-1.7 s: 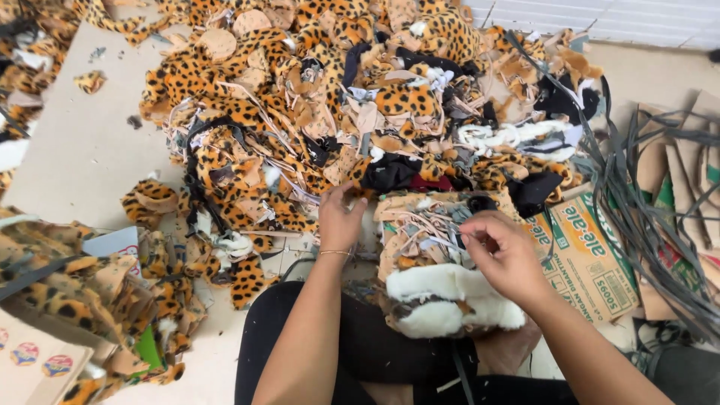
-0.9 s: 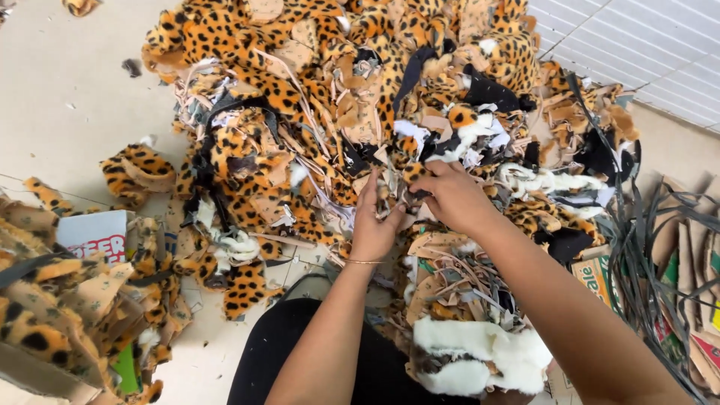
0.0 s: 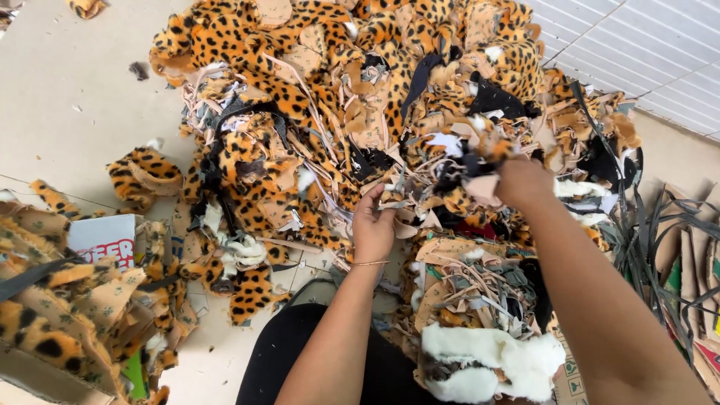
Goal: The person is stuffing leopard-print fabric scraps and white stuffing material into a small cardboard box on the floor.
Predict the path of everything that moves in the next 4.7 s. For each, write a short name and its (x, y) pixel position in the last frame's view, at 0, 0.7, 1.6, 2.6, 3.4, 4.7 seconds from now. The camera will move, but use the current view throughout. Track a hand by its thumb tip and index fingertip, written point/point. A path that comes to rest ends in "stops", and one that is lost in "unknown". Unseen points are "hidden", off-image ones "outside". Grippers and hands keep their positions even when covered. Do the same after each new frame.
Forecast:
small orange leopard-print scrap: hidden hidden (401, 180) (422, 185) (491, 314) (480, 311)
clump of black, white and tan scraps: (478, 174) (475, 165) (525, 176) stops
left hand: (388, 208)/(381, 186) (396, 213)/(391, 185) (382, 207)/(375, 182) (409, 217)/(404, 195) (464, 311)/(472, 287) (439, 230)/(434, 217)
right hand: (506, 196)/(500, 183) (423, 182)/(442, 126) (421, 208)/(412, 188) (444, 191)/(438, 183) (533, 334)/(532, 334) (483, 263)/(478, 259)

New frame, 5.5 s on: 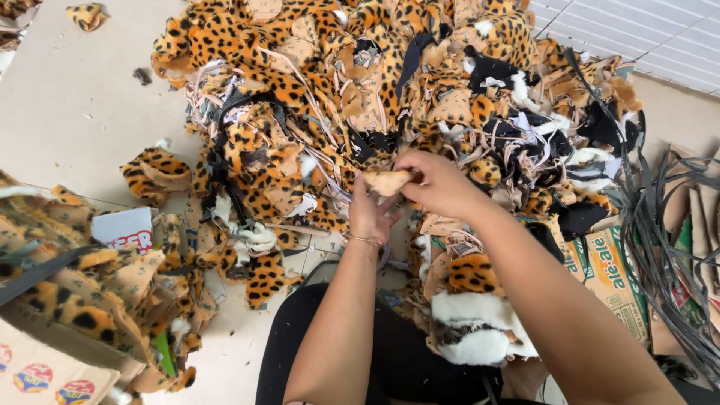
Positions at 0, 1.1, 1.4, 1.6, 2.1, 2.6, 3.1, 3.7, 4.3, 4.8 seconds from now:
wide pale leopard-print scrap: (388, 181) (533, 247) (512, 251) (510, 253) (500, 252) (520, 256) stops
narrow leopard-print strip: hidden hidden hidden hidden hidden (355, 165) (369, 177) (527, 253) outside outside
left hand: (357, 166)/(367, 177) (480, 238)/(477, 239) (459, 246)/(446, 249) (459, 248)/(448, 244) (487, 253)/(488, 249) (390, 185)/(377, 172) (370, 180)/(369, 178) (454, 221)/(445, 195) (639, 302)/(627, 325) (603, 297)/(596, 272)
right hand: (403, 190)/(396, 179) (585, 257)/(594, 239) (565, 249)/(589, 231) (559, 250)/(592, 230) (512, 249)/(508, 238) (415, 181)/(402, 171) (388, 198)/(401, 198) (558, 270)/(562, 272) (665, 331)/(683, 288) (693, 311)/(625, 303)

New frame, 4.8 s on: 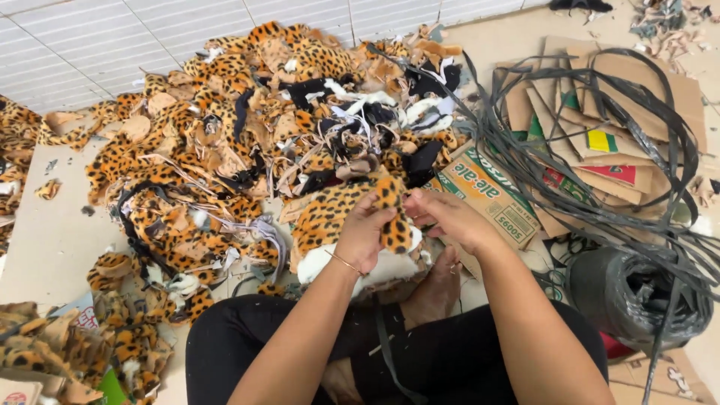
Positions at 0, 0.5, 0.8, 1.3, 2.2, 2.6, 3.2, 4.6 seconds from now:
printed ale-ale cardboard sheet: (486, 197) (486, 197) (486, 197) (486, 197) (486, 197) (486, 197) (486, 210) (368, 214)
narrow leopard-print strip: (393, 214) (396, 225) (386, 224) (383, 233) (349, 227) (346, 246) (346, 246) hidden
left hand: (395, 209)/(387, 194) (403, 234)/(379, 206) (400, 247)/(374, 213) (404, 266)/(406, 255) (368, 238)/(357, 210) (364, 238)/(353, 212) (439, 231)/(437, 199) (321, 236)/(309, 208)
right hand: (412, 188)/(405, 206) (394, 205)/(397, 183) (391, 210)/(384, 172) (392, 206)/(384, 189) (365, 219)/(365, 195) (418, 191)/(414, 188) (435, 230)/(454, 194) (357, 282)/(324, 251)

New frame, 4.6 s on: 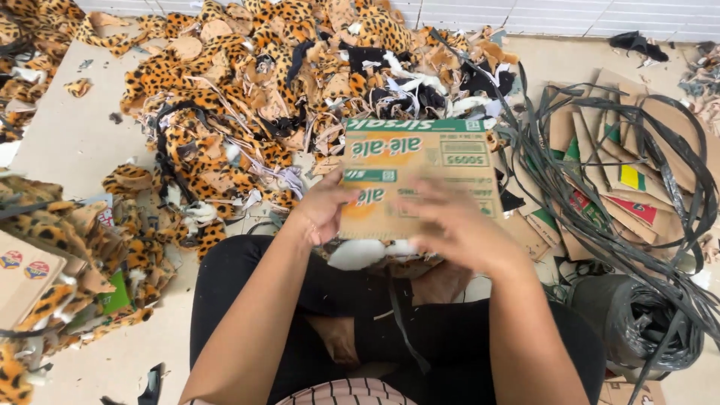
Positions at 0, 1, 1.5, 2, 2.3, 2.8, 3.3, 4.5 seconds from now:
printed ale-ale cardboard sheet: (419, 180) (381, 196) (381, 198) (380, 201) (380, 201) (383, 200) (386, 198) (389, 199)
black plastic tying strap: hidden (465, 223) (469, 218) (474, 220) (484, 204) (397, 187) (364, 191) (352, 184)
left hand: (365, 191)/(355, 164) (384, 214)/(381, 184) (400, 221)/(397, 192) (401, 223)/(399, 194) (400, 224)/(398, 195) (403, 224)/(396, 199) (364, 208)/(366, 207) (299, 216)/(302, 213)
right hand: (409, 233)/(384, 197) (467, 184)/(464, 175) (476, 207)/(479, 200) (479, 203)/(502, 205) (479, 199)/(486, 205) (399, 190)/(400, 188) (375, 197)/(374, 192) (368, 199)/(358, 194)

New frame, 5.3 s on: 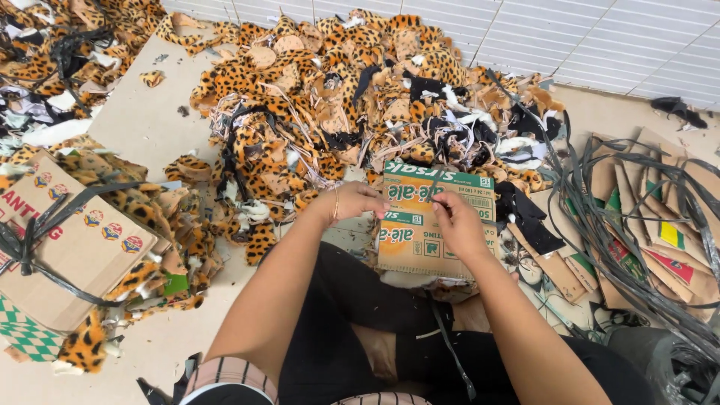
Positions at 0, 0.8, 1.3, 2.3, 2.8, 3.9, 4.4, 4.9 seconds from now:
black plastic tying strap: (409, 202) (516, 225) (530, 239) (473, 213) (462, 222) (463, 226) (443, 224) (444, 224)
left hand: (390, 207)/(388, 209) (390, 204)/(408, 191) (333, 179)/(341, 161) (465, 211)/(460, 221) (467, 198)/(466, 204) (459, 233)/(469, 227) (403, 224)/(413, 208) (396, 220)/(403, 211)
right hand: (437, 204)/(433, 199) (544, 196)/(529, 200) (574, 207)/(568, 206) (487, 203)/(483, 200) (467, 231)/(471, 226) (478, 215)/(472, 208) (491, 223)/(497, 217) (503, 218)/(515, 215)

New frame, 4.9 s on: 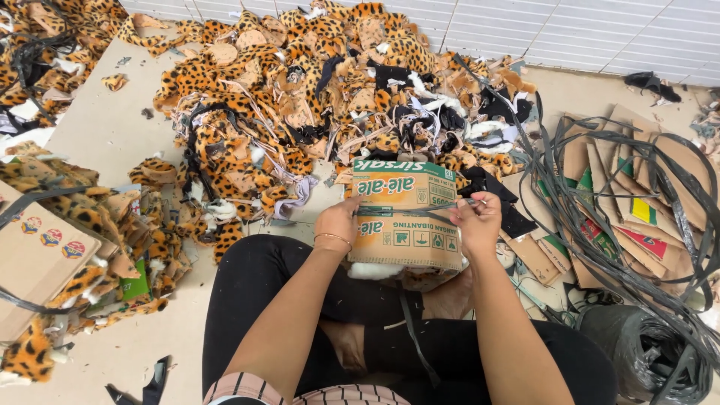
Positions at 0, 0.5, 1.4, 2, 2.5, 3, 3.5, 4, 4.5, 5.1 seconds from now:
black plastic tying strap: (405, 211) (389, 211) (418, 204) (410, 210) (411, 207) (407, 212) (411, 207) (410, 208) (409, 211) (399, 206)
left hand: (356, 210)/(364, 201) (358, 199)/(362, 189) (412, 210)/(403, 183) (417, 217)/(416, 211) (410, 212)/(406, 212) (395, 210)/(382, 212) (411, 207)/(411, 204) (412, 212)/(407, 210) (410, 209)/(403, 203) (403, 212)/(400, 204)
right hand: (464, 202)/(475, 198) (431, 217)/(414, 210) (412, 208)/(416, 226) (419, 201)/(407, 192) (411, 206)/(418, 208) (427, 209)/(434, 216) (417, 211)/(419, 209) (414, 207)/(416, 205) (413, 221)/(411, 222) (405, 216)/(403, 202)

